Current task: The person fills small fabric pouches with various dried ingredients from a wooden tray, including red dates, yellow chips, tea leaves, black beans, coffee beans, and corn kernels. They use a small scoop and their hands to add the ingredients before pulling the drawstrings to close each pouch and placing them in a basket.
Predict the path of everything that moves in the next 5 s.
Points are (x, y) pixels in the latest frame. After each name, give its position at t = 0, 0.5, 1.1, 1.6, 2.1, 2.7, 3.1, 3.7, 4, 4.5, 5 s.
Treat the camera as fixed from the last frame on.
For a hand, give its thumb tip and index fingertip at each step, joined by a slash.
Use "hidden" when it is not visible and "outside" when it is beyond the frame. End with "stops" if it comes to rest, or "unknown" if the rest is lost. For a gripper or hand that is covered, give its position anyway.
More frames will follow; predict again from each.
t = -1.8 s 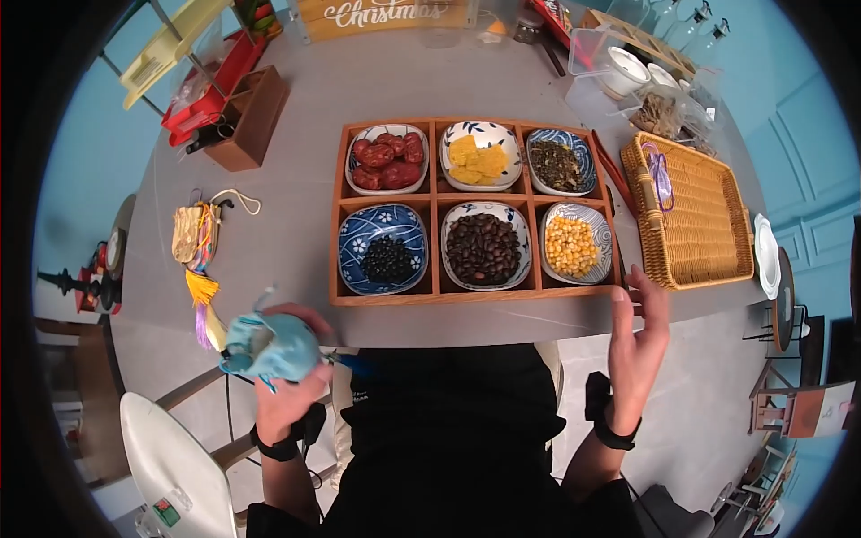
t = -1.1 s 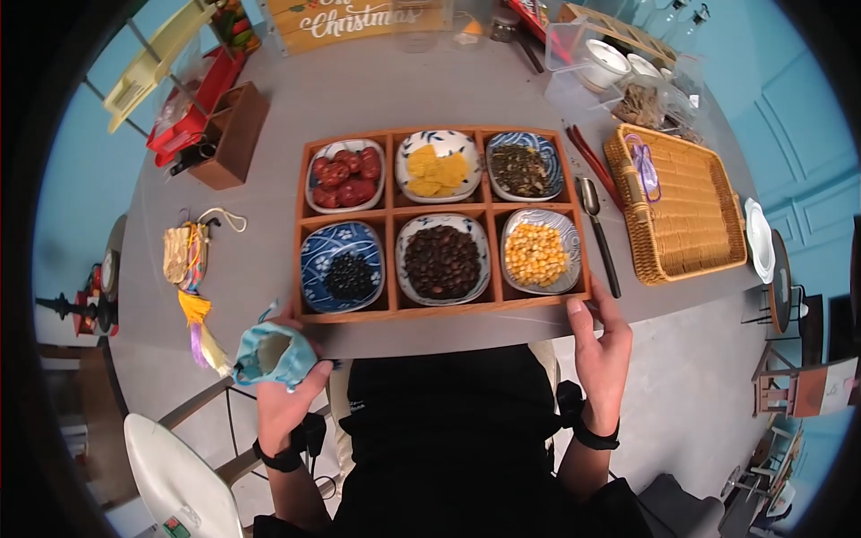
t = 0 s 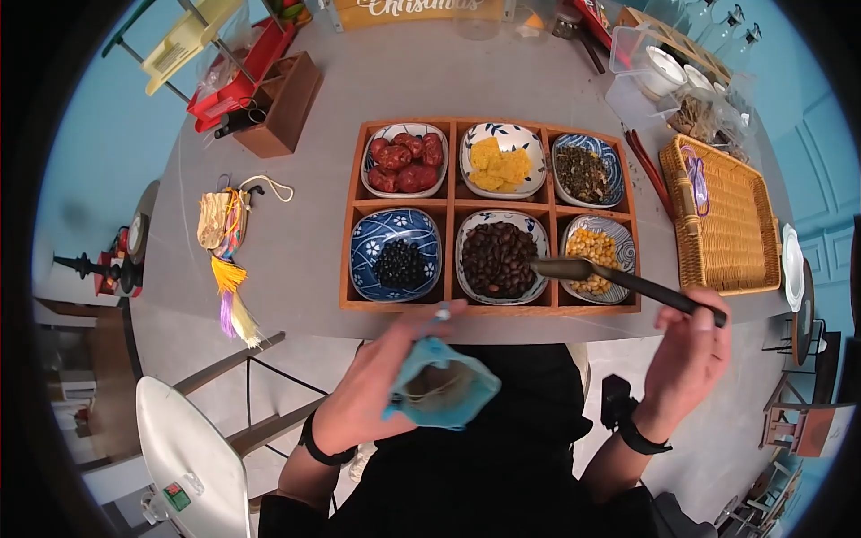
light blue drawstring pouch: (444, 386) (510, 344) (438, 310) (431, 304) (483, 349) (487, 344) (433, 317) (416, 305) (461, 347) (487, 351) (397, 333)
metal spoon with black handle: (622, 280) (563, 261) (594, 252) (583, 283) (580, 233) (562, 261) (587, 254) (609, 258) (570, 241) (572, 260) (569, 272)
left hand: (449, 393)/(441, 329) (485, 362)/(487, 306) (449, 346)/(419, 273) (446, 340)/(424, 273) (467, 381)/(471, 307) (475, 377)/(476, 307) (448, 349)/(427, 288) (446, 344)/(421, 273) (461, 375)/(458, 308) (469, 385)/(479, 318) (439, 381)/(436, 308)
right hand: (699, 309)/(689, 290) (612, 250)/(596, 250) (681, 253)/(658, 247) (707, 343)/(689, 295) (632, 252)/(620, 231) (627, 250)/(604, 253) (673, 249)/(649, 246) (724, 307)/(699, 266) (620, 257)/(609, 238) (619, 243)/(604, 246) (639, 265)/(617, 267)

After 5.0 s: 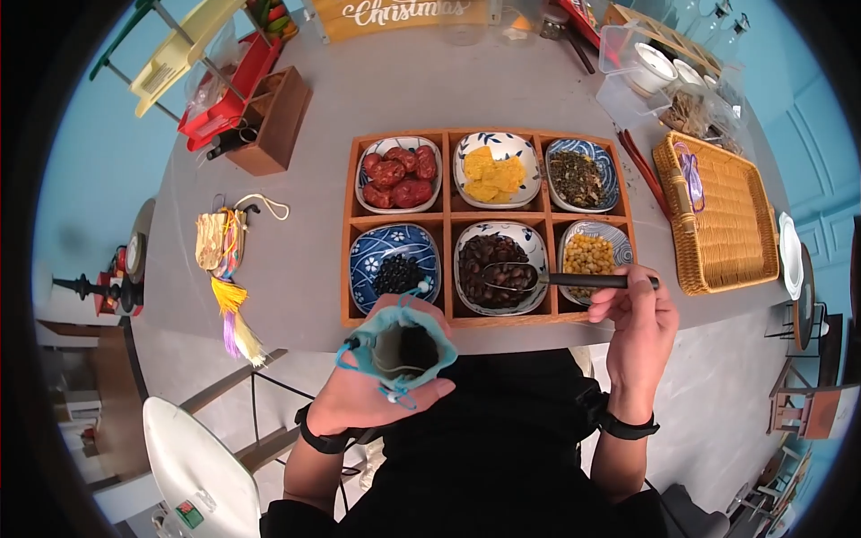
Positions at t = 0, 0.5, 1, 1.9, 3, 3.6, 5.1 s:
light blue drawstring pouch: (401, 350) (436, 330) (465, 360) (441, 360) (415, 330) (449, 342) (445, 347)
metal spoon with black handle: (568, 280) (570, 324) (559, 252) (563, 284) (571, 274) (574, 269) (543, 343)
left hand: (444, 394)/(438, 323) (470, 370)/(447, 296) (460, 394)/(469, 308) (460, 405)/(453, 319) (454, 348)/(412, 292) (452, 372)/(437, 306) (462, 378)/(432, 313)
right hand: (637, 269)/(615, 271) (683, 325)/(668, 304) (609, 284)/(598, 254) (632, 280)/(607, 280) (616, 299)/(602, 280) (603, 296)/(603, 276) (654, 368)/(630, 335)

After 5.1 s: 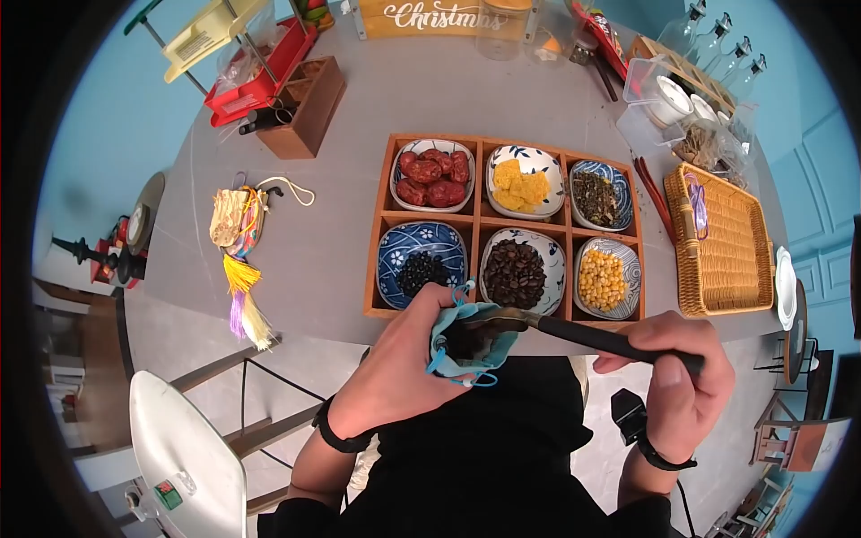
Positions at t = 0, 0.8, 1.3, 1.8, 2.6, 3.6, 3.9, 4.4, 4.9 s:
light blue drawstring pouch: (471, 340) (383, 341) (484, 315) (503, 346) (514, 333) (524, 333) (518, 344) (526, 382) (617, 338)
metal spoon with black handle: (576, 334) (667, 278) (651, 275) stops
left hand: (483, 372)/(463, 306) (443, 380)/(420, 321) (515, 355)/(490, 283) (468, 330)/(470, 293) (492, 343)/(490, 326) (478, 339)/(480, 328) (413, 344)/(418, 342) (575, 329)/(567, 339) (684, 312)/(656, 335)
right hand: (672, 355)/(649, 330) (694, 320)/(685, 307) (543, 386)/(579, 328) (543, 341)/(532, 323) (557, 337)/(558, 323) (565, 331)/(557, 313) (625, 322)/(620, 297) (596, 320)/(593, 273) (560, 337)/(607, 275)

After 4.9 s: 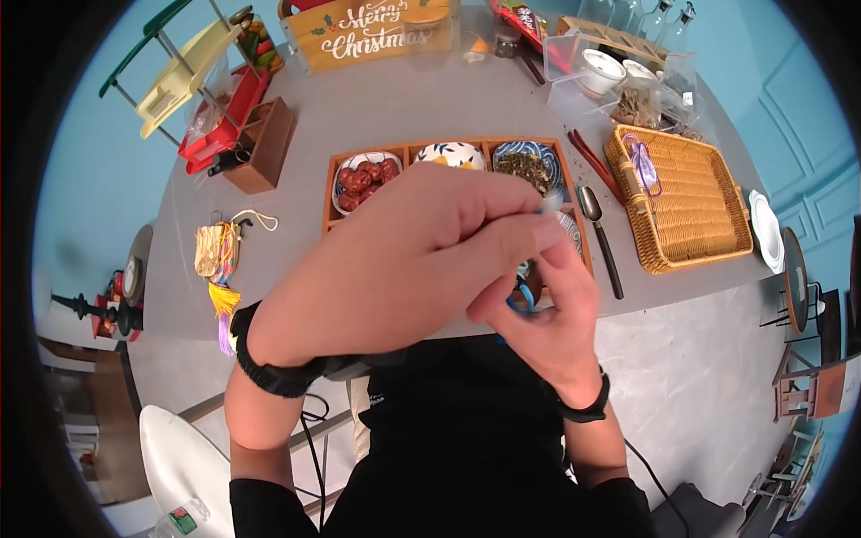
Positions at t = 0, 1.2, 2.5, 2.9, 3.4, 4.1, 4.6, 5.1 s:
light blue drawstring pouch: (525, 285) (685, 188) (666, 171) stops
gold drawstring pouch: (211, 252) (211, 252) (210, 246) (176, 252) (238, 354) (329, 391) (342, 376) (342, 380)
left hand: (545, 227)/(540, 264) (298, 303)/(306, 284) (216, 264)/(211, 263) (171, 281)/(170, 279) (213, 372)/(213, 368) (305, 368)/(312, 371) (363, 425)/(353, 374) (314, 404)/(334, 395)
right hand: (476, 298)/(501, 227) (676, 170)/(686, 187) (642, 295)/(636, 282) (627, 309)/(620, 299) (288, 404)/(274, 313) (352, 388)/(362, 402) (364, 390)/(373, 400) (377, 396)/(381, 366)

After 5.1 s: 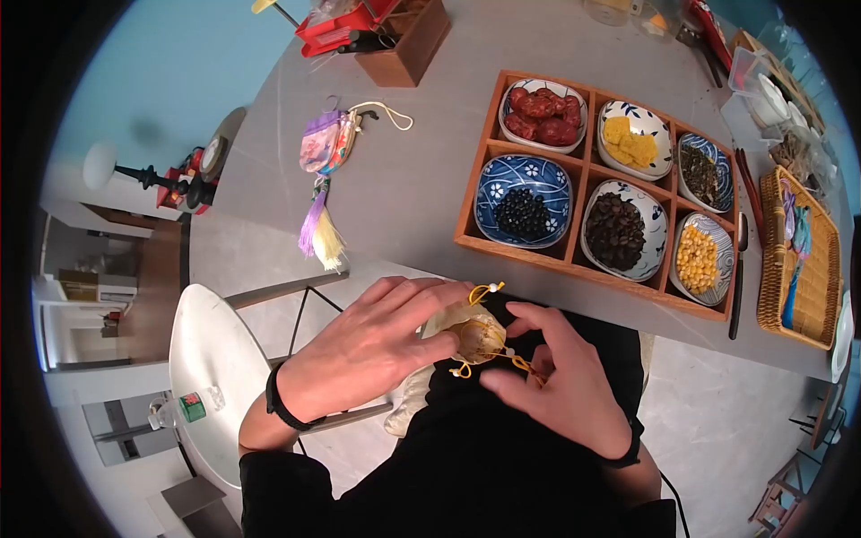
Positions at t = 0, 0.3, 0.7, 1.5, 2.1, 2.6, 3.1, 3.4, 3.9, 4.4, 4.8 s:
gold drawstring pouch: (465, 334) (475, 336) (473, 355) (461, 358) (451, 341) (434, 336) (444, 303) (500, 300) (611, 255) (748, 297) (755, 278)
metal spoon with black handle: (740, 273) (740, 273) (740, 273) (740, 273) (740, 273) (740, 273) (740, 273) (740, 271) (793, 305) (760, 259) (744, 277)
left hand: (415, 349)/(445, 346) (431, 361)/(450, 354) (473, 406)/(493, 281) (471, 379)/(479, 324) (455, 355)/(460, 307) (450, 357)/(437, 295) (462, 375)/(448, 281) (494, 383)/(502, 299) (556, 378)/(570, 285) (664, 370)/(686, 311) (691, 351)/(689, 295)
right hand: (499, 363)/(510, 327) (516, 370)/(508, 347) (504, 389)/(489, 374) (506, 417)/(496, 386) (541, 406)/(539, 389) (570, 394)/(560, 370) (757, 356)/(763, 335) (734, 316)/(745, 315) (798, 366)/(797, 354) (796, 302)/(786, 287) (777, 297)/(766, 290)

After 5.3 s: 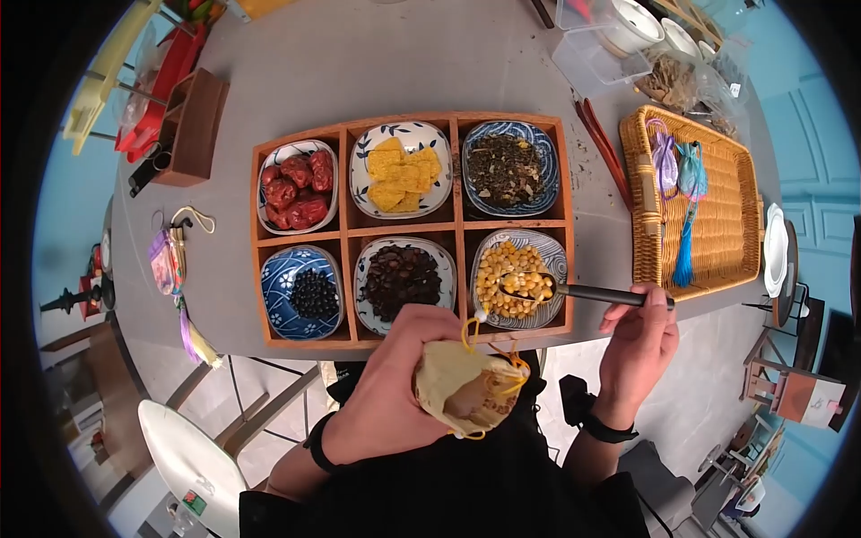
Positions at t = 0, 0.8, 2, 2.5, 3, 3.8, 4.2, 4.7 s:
gold drawstring pouch: (467, 387) (459, 402) (478, 407) (472, 376) (485, 386) (516, 375) (504, 389) (470, 364)
metal spoon with black handle: (583, 292) (650, 324) (565, 297) (623, 316) (646, 363) (579, 301) (568, 299) (632, 330)
left hand: (474, 405)/(462, 339) (460, 418)/(455, 344) (489, 428)/(486, 358) (480, 396)/(469, 340) (485, 405)/(473, 340) (500, 392)/(496, 340) (498, 398)/(492, 339) (479, 392)/(457, 323)
right hand: (658, 292)/(632, 288) (736, 380)/(711, 352) (632, 298)/(610, 296) (711, 323)/(683, 314) (739, 409)/(715, 392) (637, 313)/(620, 303) (638, 297)/(612, 297) (739, 332)/(703, 326)

